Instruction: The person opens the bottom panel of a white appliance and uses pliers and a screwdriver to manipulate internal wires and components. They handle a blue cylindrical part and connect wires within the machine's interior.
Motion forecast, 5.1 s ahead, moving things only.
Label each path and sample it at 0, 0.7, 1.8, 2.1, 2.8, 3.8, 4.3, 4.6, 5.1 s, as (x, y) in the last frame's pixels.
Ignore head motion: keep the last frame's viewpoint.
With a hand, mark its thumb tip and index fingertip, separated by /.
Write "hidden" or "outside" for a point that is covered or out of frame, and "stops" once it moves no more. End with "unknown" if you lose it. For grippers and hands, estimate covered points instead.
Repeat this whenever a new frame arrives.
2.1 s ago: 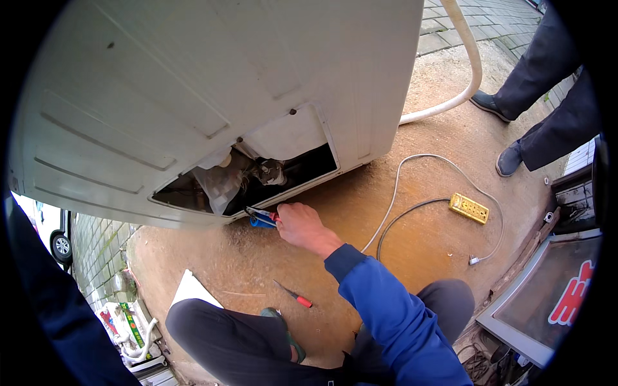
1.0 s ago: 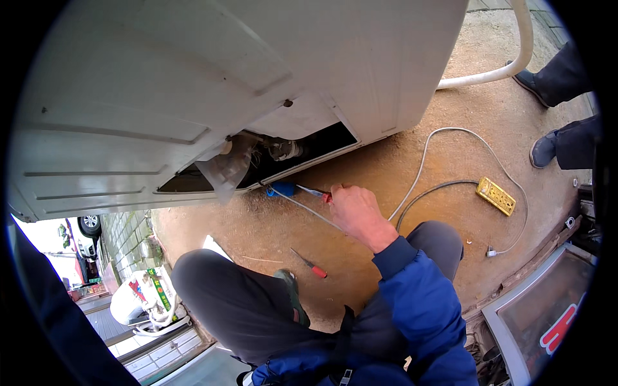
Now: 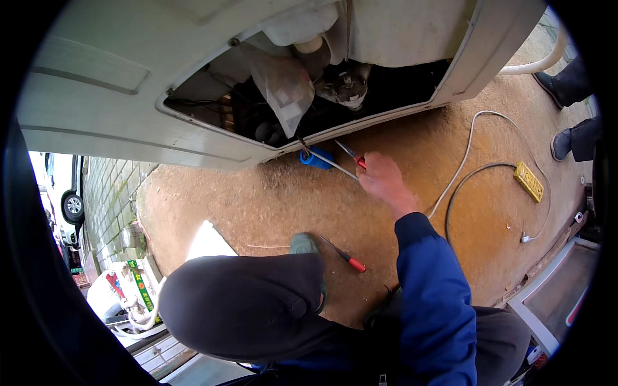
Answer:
red-handled needle-nose pliers: (361, 162) (382, 161) (361, 169) (356, 171) (358, 172) (363, 158) (361, 153) (357, 149) (354, 149)
blue cylindrical capacitor: (317, 158) (334, 155) (310, 182) (309, 182) (309, 174) (321, 161) stops
left hand: (205, 89)/(204, 63) (333, 165)/(325, 150) (319, 181)/(315, 162) (318, 181)/(316, 163) (322, 184)/(317, 163) (320, 151)/(316, 139) (317, 134)/(307, 121) (324, 127)/(314, 110) (317, 125)/(318, 114)
right hand: (361, 169)/(367, 168) (381, 166)/(386, 166) (363, 176)/(367, 167) (361, 179)/(365, 169) (361, 179)/(368, 174) (362, 167)/(370, 165) (359, 161)/(365, 156) (354, 157)/(360, 153) (350, 154)/(357, 155)

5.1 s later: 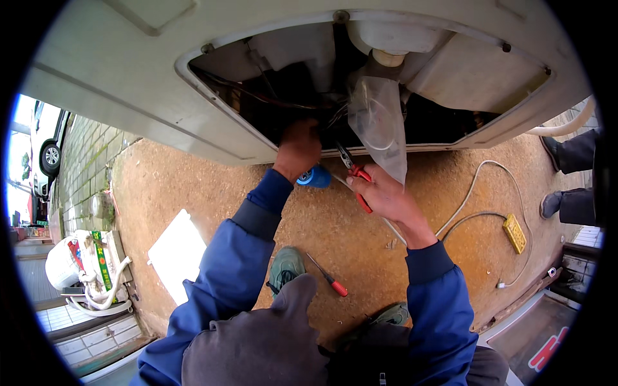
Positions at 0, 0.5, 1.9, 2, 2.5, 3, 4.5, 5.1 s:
red-handled needle-nose pliers: (355, 172) (340, 166) (351, 162) (351, 162) (350, 155) (346, 148) (330, 159) (330, 160)
left hand: (313, 136)/(316, 123) (312, 139)/(312, 124) (319, 119)/(321, 118) (318, 119)/(320, 117) (317, 114)/(318, 107) (318, 121)/(320, 120) stops
right hand: (351, 177)/(357, 178) (330, 169)/(341, 176) (339, 166)/(344, 170) (338, 169)/(343, 171) (343, 163)/(347, 176) (347, 153)/(351, 153) (331, 154)/(328, 156) (330, 158)/(328, 159)

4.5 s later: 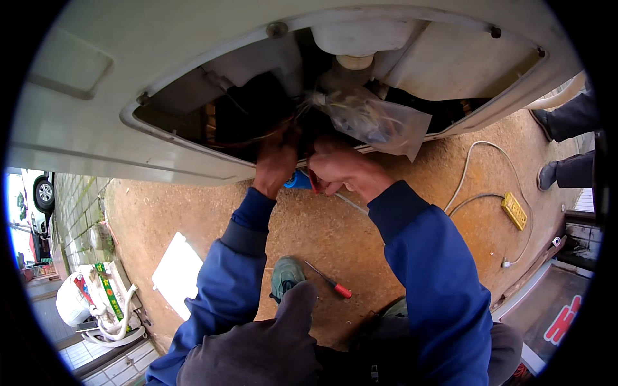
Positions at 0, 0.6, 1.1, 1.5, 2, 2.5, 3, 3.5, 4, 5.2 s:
left hand: (296, 129)/(301, 124) (299, 127)/(302, 126) (299, 127)/(301, 121) (302, 129)/(304, 123) (296, 136)/(296, 129) (291, 148)/(295, 137) (291, 148)/(297, 144) (298, 149)/(299, 147) (300, 138)/(294, 144) (294, 128)/(297, 137)
right hand: (313, 162)/(310, 162) (312, 166)/(311, 165) (312, 172)/(310, 173) (304, 164)/(306, 171) (298, 164)/(302, 173) (299, 176)/(293, 180) (290, 162)/(284, 173) (293, 160)/(287, 174) (289, 168)/(290, 180) (305, 167)/(295, 174)

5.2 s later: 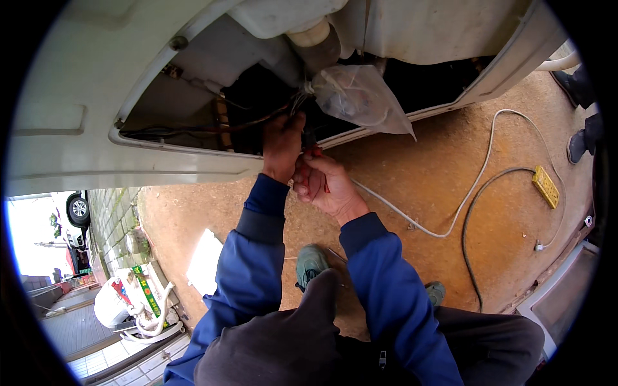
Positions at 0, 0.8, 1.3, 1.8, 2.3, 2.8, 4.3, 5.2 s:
red-handled needle-nose pliers: (313, 154) (333, 230) (365, 222) (367, 229) (372, 226) (379, 214) (381, 107) (352, 99)
blue cylindrical capacitor: (319, 168) (319, 168) (315, 165) (321, 165) (327, 210) (317, 247) (252, 198) (252, 198)
wire bundle with clear plastic bag cover: (360, 98) (360, 98) (360, 98) (360, 98) (360, 98) (360, 98) (351, 130) (348, 144)
left hand: (300, 116)/(305, 124) (305, 131)/(288, 106) (299, 171)/(291, 156) (308, 164)/(298, 161) (300, 201)/(300, 207) (324, 212)/(308, 219) (349, 117)/(326, 100) (358, 141)/(339, 132)
right hand: (312, 154)/(303, 161) (336, 236)/(343, 235) (377, 234)/(377, 230) (377, 234)/(378, 231) (385, 233)/(388, 232) (388, 223)/(391, 222) (393, 123)/(403, 120) (344, 104)/(344, 100)

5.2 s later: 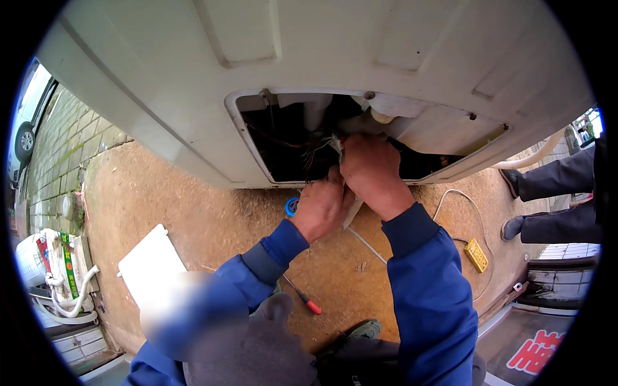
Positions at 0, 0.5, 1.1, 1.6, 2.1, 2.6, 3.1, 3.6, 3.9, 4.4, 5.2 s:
red-handled needle-nose pliers: (360, 159) (346, 153) (354, 154) (356, 149) (354, 150) (349, 148) (348, 150) (347, 152) (339, 218) (356, 274) (361, 263)
wire bundle with clear plastic bag cover: (348, 188) (342, 192) (332, 189) (340, 191) (337, 192) (339, 195) (344, 202) (345, 197) (327, 199) (267, 222) (291, 247)
left hand: (351, 189)/(336, 178) (341, 189)/(328, 179) (337, 164)/(342, 155) (346, 157)/(349, 157) (346, 157)/(345, 157) (345, 163)/(341, 161) (347, 165)/(346, 158) (340, 154)/(332, 151) (330, 169)/(324, 173) (272, 223)/(263, 219) (280, 213)/(291, 217)
right hand: (352, 159)/(352, 156) (353, 160)/(358, 159) (348, 168)/(354, 176) (361, 162)/(367, 158) (358, 161)/(365, 160) (355, 160)/(362, 161) (350, 162)/(354, 159) (350, 172)/(357, 172) (333, 232)/(342, 233) (354, 280)/(363, 275) (311, 258)/(320, 227)

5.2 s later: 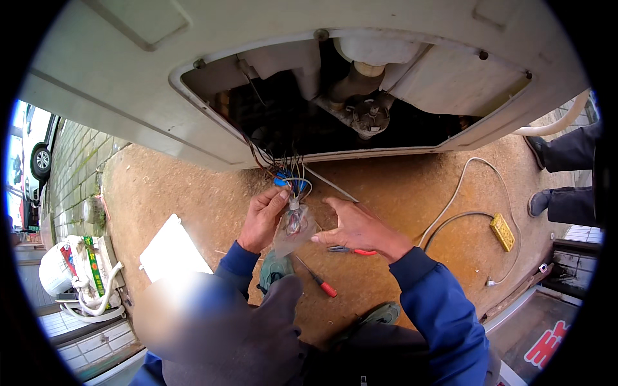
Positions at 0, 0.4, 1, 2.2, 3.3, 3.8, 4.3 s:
blue cylindrical capacitor: (291, 183) (291, 183) (291, 183) (302, 180) (302, 196) (291, 179) (301, 183)
wire bundle with clear plastic bag cover: (295, 228) (301, 228) (336, 215) (352, 218) (345, 212) (322, 179) (372, 195)
left hand: (283, 192)/(295, 196) (293, 203)/(297, 191) (225, 209)/(219, 200) (306, 175)/(298, 161) (300, 193)/(294, 174) (351, 204)/(344, 163) (296, 183)/(288, 165)
right hand: (318, 239)/(329, 204) (294, 227)/(314, 196) (330, 203)/(326, 194) (347, 205)/(343, 186) (338, 203)/(345, 178) (316, 210)/(330, 194) (368, 170)/(368, 166)

